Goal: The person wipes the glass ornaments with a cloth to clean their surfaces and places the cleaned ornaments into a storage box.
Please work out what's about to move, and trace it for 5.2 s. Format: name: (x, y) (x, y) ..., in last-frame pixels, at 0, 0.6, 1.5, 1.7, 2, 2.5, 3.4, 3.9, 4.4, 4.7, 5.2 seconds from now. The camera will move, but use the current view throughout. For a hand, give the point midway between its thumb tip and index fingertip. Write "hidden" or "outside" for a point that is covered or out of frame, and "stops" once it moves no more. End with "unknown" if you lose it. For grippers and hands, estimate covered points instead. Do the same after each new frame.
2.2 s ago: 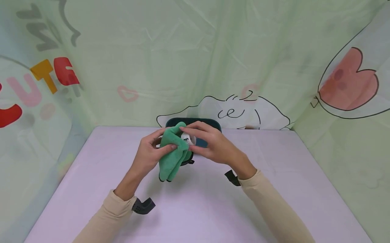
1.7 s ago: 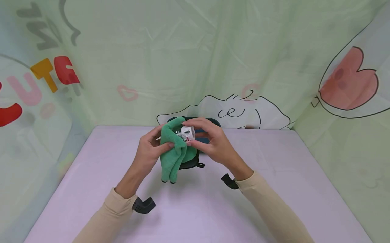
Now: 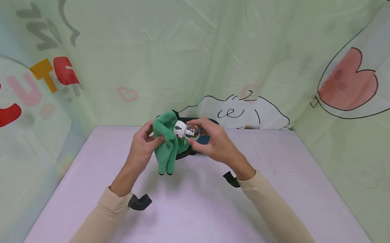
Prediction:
green cleaning cloth with black trim: (168, 142) (170, 141) (174, 150) (174, 150) (171, 146) (169, 142) (174, 150) (174, 150) (174, 147) (173, 146) (171, 156)
small glass snow globe with white base: (186, 131) (182, 133) (187, 131) (187, 127) (185, 136) (187, 143) (188, 134) (188, 133) (188, 135) (191, 141) (192, 143)
left hand: (174, 128) (179, 128) (182, 135) (182, 134) (179, 131) (177, 128) (183, 134) (183, 134) (182, 131) (182, 131) (179, 140)
right hand: (197, 133) (190, 136) (195, 133) (196, 130) (193, 139) (196, 145) (195, 137) (196, 135) (197, 137) (198, 142) (201, 141)

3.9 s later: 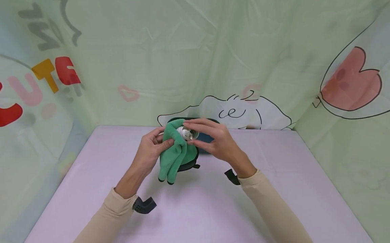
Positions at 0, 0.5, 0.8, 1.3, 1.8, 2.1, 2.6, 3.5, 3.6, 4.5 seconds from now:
green cleaning cloth with black trim: (175, 151) (175, 147) (174, 146) (171, 156) (163, 157) (158, 159) (151, 162) (139, 167) (139, 168) (138, 172)
small glass snow globe with white base: (188, 134) (189, 135) (191, 141) (193, 143) (197, 136) (197, 133) (199, 131) (201, 134) stops
left hand: (183, 135) (182, 131) (182, 132) (180, 140) (171, 142) (167, 143) (160, 145) (149, 151) stops
right hand: (197, 135) (198, 138) (199, 142) (202, 141) (206, 134) (206, 130) (207, 128) (208, 132) (208, 132) (211, 126)

